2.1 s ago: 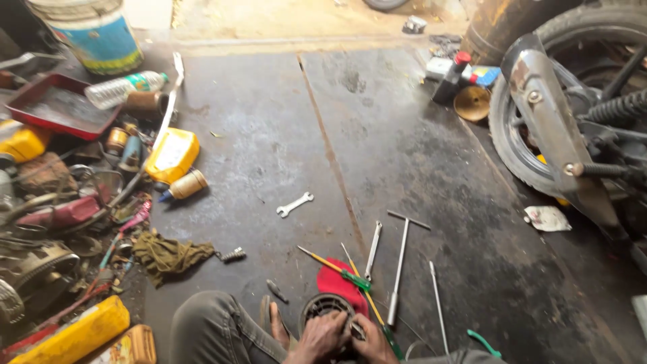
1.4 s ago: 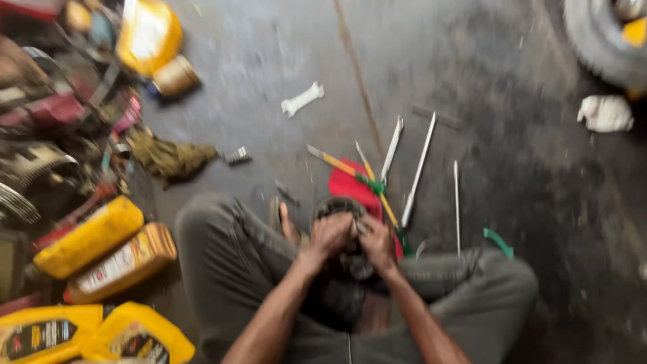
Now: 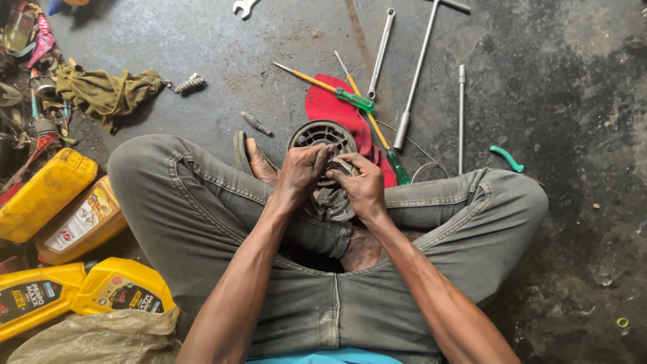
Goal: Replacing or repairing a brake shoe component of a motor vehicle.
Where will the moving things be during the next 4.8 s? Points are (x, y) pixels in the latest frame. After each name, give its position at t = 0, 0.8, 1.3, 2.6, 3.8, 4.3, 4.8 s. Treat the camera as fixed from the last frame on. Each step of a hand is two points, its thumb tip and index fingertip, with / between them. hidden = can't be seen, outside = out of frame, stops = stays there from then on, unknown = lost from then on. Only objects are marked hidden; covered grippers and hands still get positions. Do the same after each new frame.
curved metal brake shoe pair: (334, 190) (333, 188) (329, 175) (386, 141) (341, 161) (334, 152) (333, 155)
left hand: (331, 148)/(329, 153) (329, 147)/(331, 150) (304, 126)/(305, 146) (312, 138)/(311, 129) (322, 153)/(310, 133) (312, 141)/(300, 119) (312, 149)/(304, 122)
right hand: (326, 172)/(332, 160) (327, 169)/(333, 159) (343, 173)/(341, 152) (414, 143)/(405, 132) (362, 159)/(359, 145) (352, 156)/(358, 134) (344, 162)/(359, 139)

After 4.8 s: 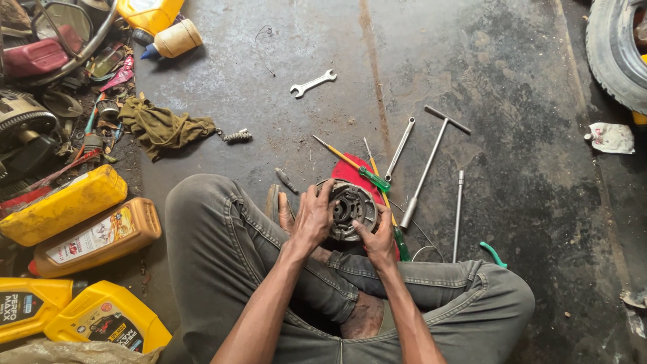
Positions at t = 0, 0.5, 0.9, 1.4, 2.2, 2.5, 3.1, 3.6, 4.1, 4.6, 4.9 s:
left hand: (334, 203)/(332, 179) (332, 201)/(323, 187) (329, 202)/(320, 193) (330, 203)/(322, 196) (329, 201)/(322, 187) (333, 196)/(324, 182) (333, 196)/(331, 188) (337, 192)/(335, 183) (337, 189)/(336, 180) (337, 190)/(332, 184) (334, 187)/(328, 182)
right hand: (356, 220)/(371, 204) (353, 221)/(364, 204) (353, 219)/(365, 205) (351, 218)/(364, 206) (350, 215)/(365, 205) (349, 215)/(364, 206) (355, 214)/(369, 197) (360, 203)/(366, 196) (359, 201)/(367, 196) stops

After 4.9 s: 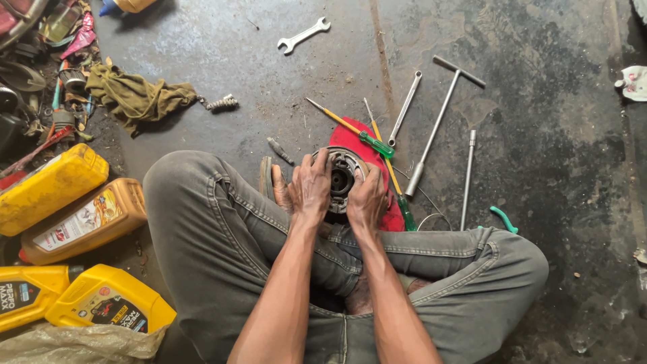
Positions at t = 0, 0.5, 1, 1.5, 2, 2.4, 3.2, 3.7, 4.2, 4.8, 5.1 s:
left hand: (332, 159)/(325, 153) (337, 155)/(324, 156) (341, 159)/(325, 160) (339, 156)/(326, 160) (339, 158)/(326, 163) (336, 158)/(323, 161) (341, 160)/(327, 163) (340, 158)/(325, 161) (340, 159)/(325, 169) (336, 162)/(321, 171) (334, 166)/(321, 172)

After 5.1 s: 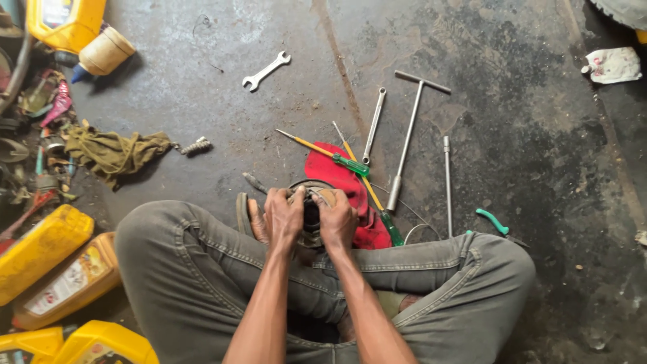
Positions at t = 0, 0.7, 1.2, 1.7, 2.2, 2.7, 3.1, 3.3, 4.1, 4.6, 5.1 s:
curved metal brake shoe pair: (310, 215) (309, 221) (308, 217) (313, 219) (317, 218) (323, 211) (328, 211) (328, 209) (334, 199) (337, 203) (336, 204)
round dark brake backing plate: (310, 212) (310, 216) (309, 213) (313, 215) (315, 213) (318, 205) (325, 209) (325, 209) (332, 204) stops
left hand: (302, 189)/(293, 196) (300, 194)/(286, 203) (292, 193)/(283, 197) (299, 196)/(289, 199) (302, 199)/(291, 195) (324, 220)/(310, 183) (319, 204)/(325, 180) (317, 203)/(323, 180) (317, 189)/(323, 172) (322, 196)/(318, 176) (323, 196)/(328, 174)
right hand: (315, 194)/(328, 193) (313, 201)/(325, 198) (311, 195)/(323, 192) (316, 196)/(324, 194) (321, 196)/(338, 183) (331, 198)/(333, 180) (346, 215)/(358, 196) (336, 230)/(356, 207) (337, 198)/(340, 175) (342, 195)/(351, 181) (340, 199)/(348, 183)

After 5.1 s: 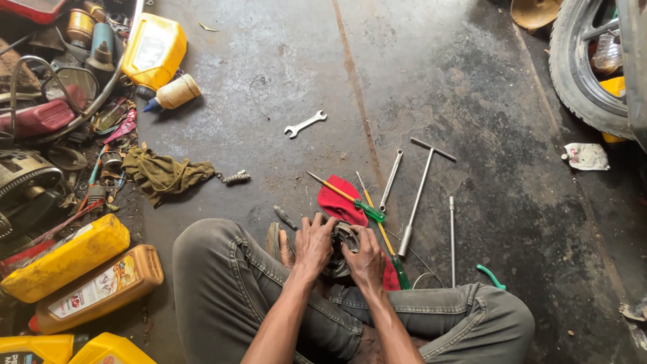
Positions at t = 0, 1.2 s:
right hand: (343, 244)/(352, 229) (354, 242)/(366, 232)

